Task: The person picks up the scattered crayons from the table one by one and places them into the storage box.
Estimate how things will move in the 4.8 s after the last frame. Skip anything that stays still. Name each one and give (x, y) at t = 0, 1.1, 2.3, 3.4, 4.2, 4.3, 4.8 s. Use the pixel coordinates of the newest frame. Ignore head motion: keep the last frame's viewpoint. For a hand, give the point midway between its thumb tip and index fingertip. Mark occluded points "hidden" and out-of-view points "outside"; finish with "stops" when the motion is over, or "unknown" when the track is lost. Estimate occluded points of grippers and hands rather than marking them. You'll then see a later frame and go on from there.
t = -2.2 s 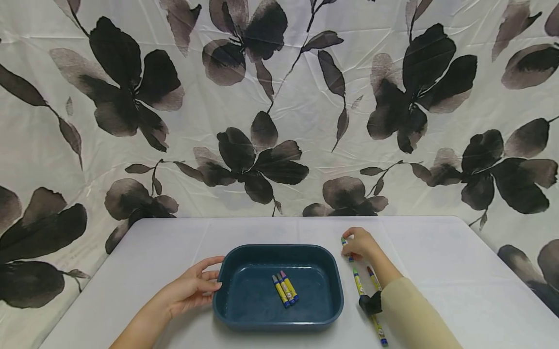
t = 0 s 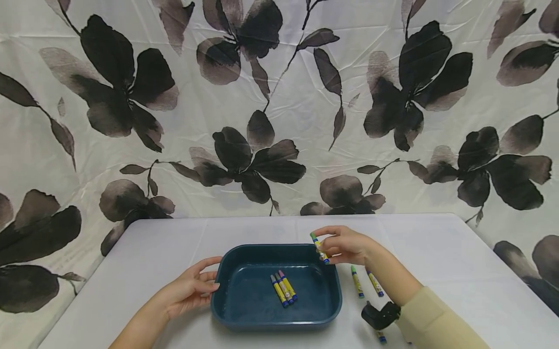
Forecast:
green crayon with yellow wrapper: (320, 249) (293, 273) (289, 283) stops
right hand: (308, 240) (281, 264) (278, 275) (286, 257) (305, 247) (308, 246) (330, 240)

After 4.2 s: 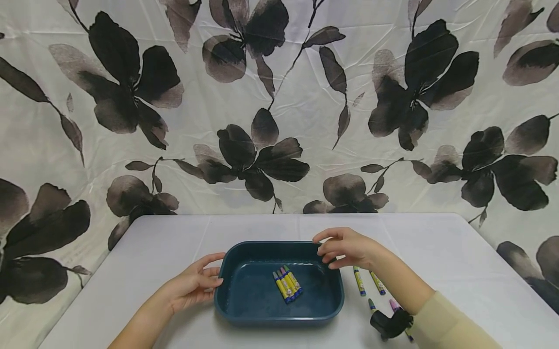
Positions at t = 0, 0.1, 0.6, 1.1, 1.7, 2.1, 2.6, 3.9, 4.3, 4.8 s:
right hand: (309, 245) (313, 243) (334, 238) (359, 238) (386, 237) (393, 246) (391, 258) (378, 274) stops

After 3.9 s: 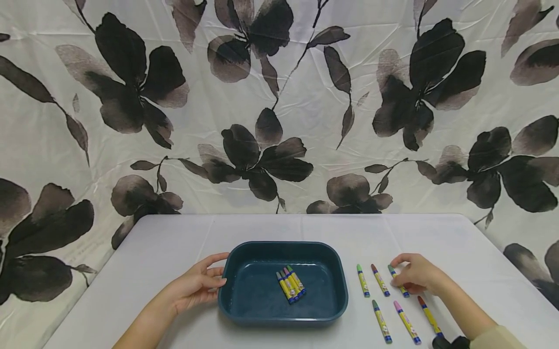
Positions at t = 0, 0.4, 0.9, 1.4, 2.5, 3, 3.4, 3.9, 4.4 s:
dark green crayon with yellow wrapper: (398, 281) (399, 281) (398, 282) (393, 278) (373, 271) (361, 272) (352, 272) (329, 269) (309, 272)
right hand: (382, 275) (381, 274) (382, 274) (378, 269) (355, 260) (345, 261) (335, 259) (316, 259) (296, 260)

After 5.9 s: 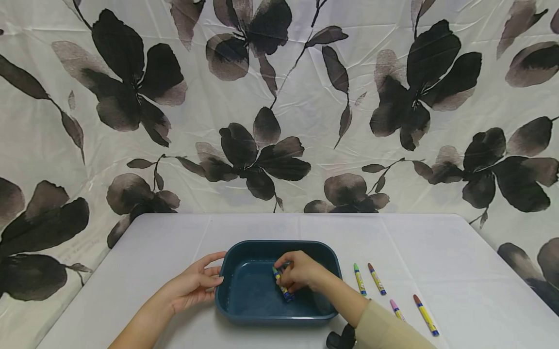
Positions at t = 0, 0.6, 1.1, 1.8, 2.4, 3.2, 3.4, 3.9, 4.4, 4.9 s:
dark green crayon with yellow wrapper: (280, 282) (240, 303) stops
right hand: (268, 274) (272, 267) (291, 249) (316, 242) (338, 241) (361, 250) (363, 255) (364, 264) (364, 268) (359, 271)

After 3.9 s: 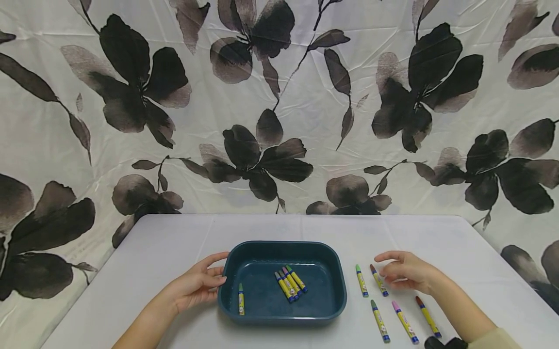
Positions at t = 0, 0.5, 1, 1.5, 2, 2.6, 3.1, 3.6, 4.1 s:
brown crayon with yellow wrapper: (379, 280) (379, 280) (379, 281) (377, 279) (369, 270) (354, 257) (334, 256) (314, 262) (290, 275)
right hand: (366, 265) (366, 269) (361, 272) (360, 269) (354, 260) (337, 246) (319, 244) (298, 250) (274, 263)

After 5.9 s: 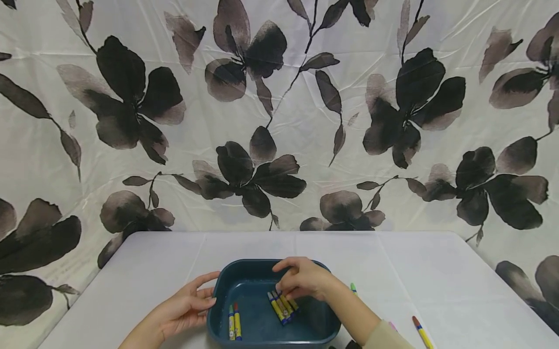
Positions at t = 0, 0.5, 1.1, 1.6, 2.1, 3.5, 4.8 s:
light green crayon with yellow wrapper: (354, 289) (354, 289) (354, 289) (354, 289) (354, 289) (357, 300) (355, 291)
right hand: (269, 277) (296, 261) (324, 261) (336, 268) (343, 274) (343, 290) (340, 281)

